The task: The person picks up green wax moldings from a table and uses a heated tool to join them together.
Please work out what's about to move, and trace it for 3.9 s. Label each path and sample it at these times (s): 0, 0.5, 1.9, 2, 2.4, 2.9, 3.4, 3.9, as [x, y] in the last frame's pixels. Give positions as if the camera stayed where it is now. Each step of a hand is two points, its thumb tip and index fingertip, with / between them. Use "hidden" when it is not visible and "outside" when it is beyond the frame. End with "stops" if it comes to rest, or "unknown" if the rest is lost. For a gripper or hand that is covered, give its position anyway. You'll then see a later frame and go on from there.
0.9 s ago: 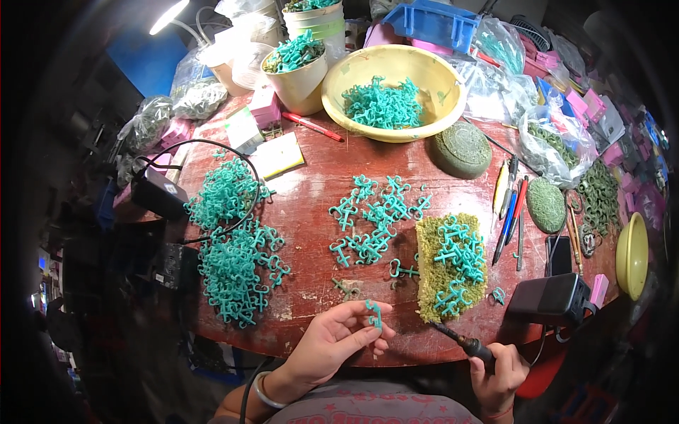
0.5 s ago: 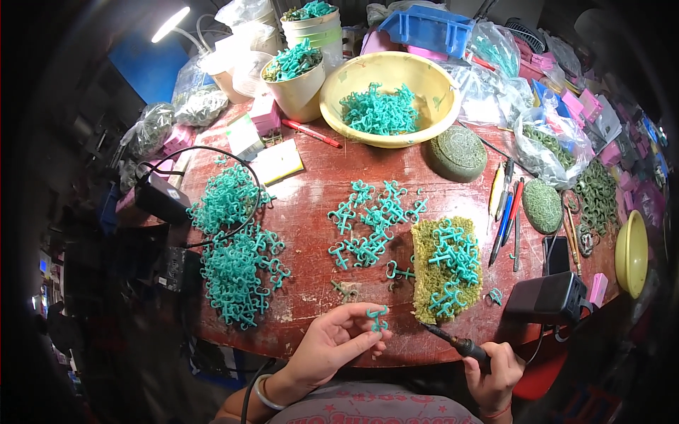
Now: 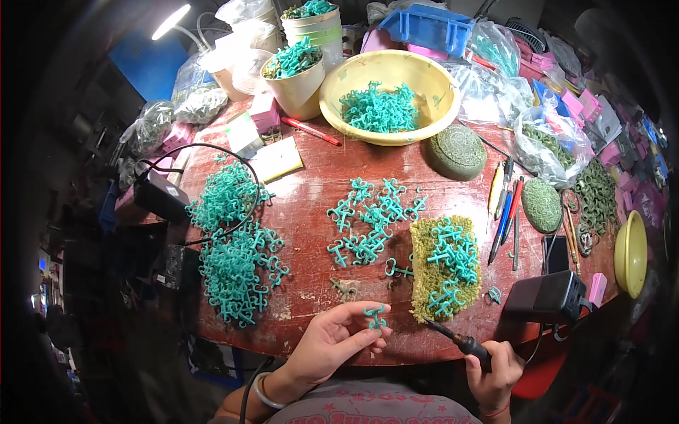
black heated soldering tool: [464, 342] [433, 342] [465, 346] [463, 345] [453, 342] stops
green wax molding: [376, 317] [379, 319] [379, 317] [371, 317] [319, 285] hidden hidden hidden
tangled bunch of green wax moldings: [366, 245] [366, 245] [366, 245] [366, 245] [366, 245] [366, 245] [363, 254] [360, 262]
left hand: [375, 331]/[382, 303] [375, 333]/[384, 305] [373, 337]/[377, 303] [366, 336]/[371, 303] [344, 279]/[339, 278] [338, 275]/[337, 260] [351, 299]/[353, 280] [332, 280]/[333, 270]
right hand: [464, 354]/[482, 350] [436, 354]/[456, 347] [463, 356]/[483, 352] [460, 356]/[479, 351] [455, 356]/[474, 349] stops

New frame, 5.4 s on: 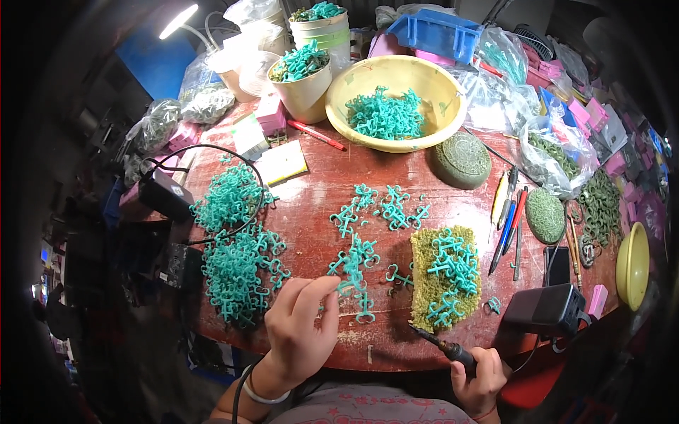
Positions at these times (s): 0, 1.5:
green wax molding: [351, 284] [355, 318]
left hand: [325, 295]/[331, 284] [352, 333]/[352, 314]

